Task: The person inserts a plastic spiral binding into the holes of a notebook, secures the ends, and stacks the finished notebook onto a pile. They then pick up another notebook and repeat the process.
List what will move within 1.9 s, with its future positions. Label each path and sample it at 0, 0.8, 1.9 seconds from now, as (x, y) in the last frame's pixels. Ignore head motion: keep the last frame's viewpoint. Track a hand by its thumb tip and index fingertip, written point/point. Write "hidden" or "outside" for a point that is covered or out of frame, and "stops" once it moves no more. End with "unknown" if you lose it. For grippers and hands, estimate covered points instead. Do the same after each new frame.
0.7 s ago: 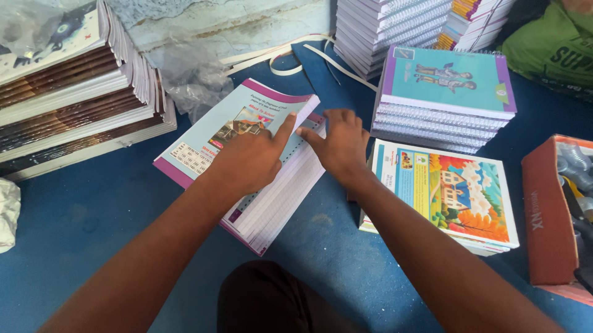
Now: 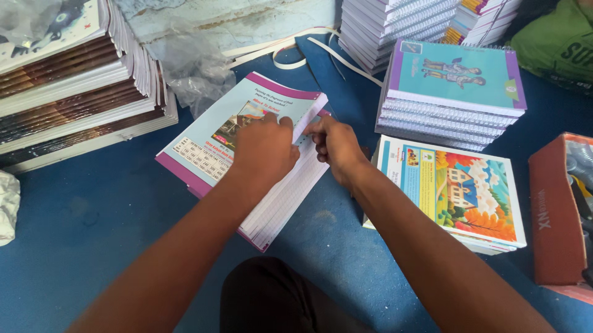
purple-edged unbound notebook with house cover: (241, 137) (274, 80) (522, 216)
left hand: (293, 152)/(280, 134) (288, 85)/(281, 74) (449, 198)/(445, 182)
right hand: (317, 125)/(307, 135) (357, 134)/(352, 122) (543, 235)/(574, 205)

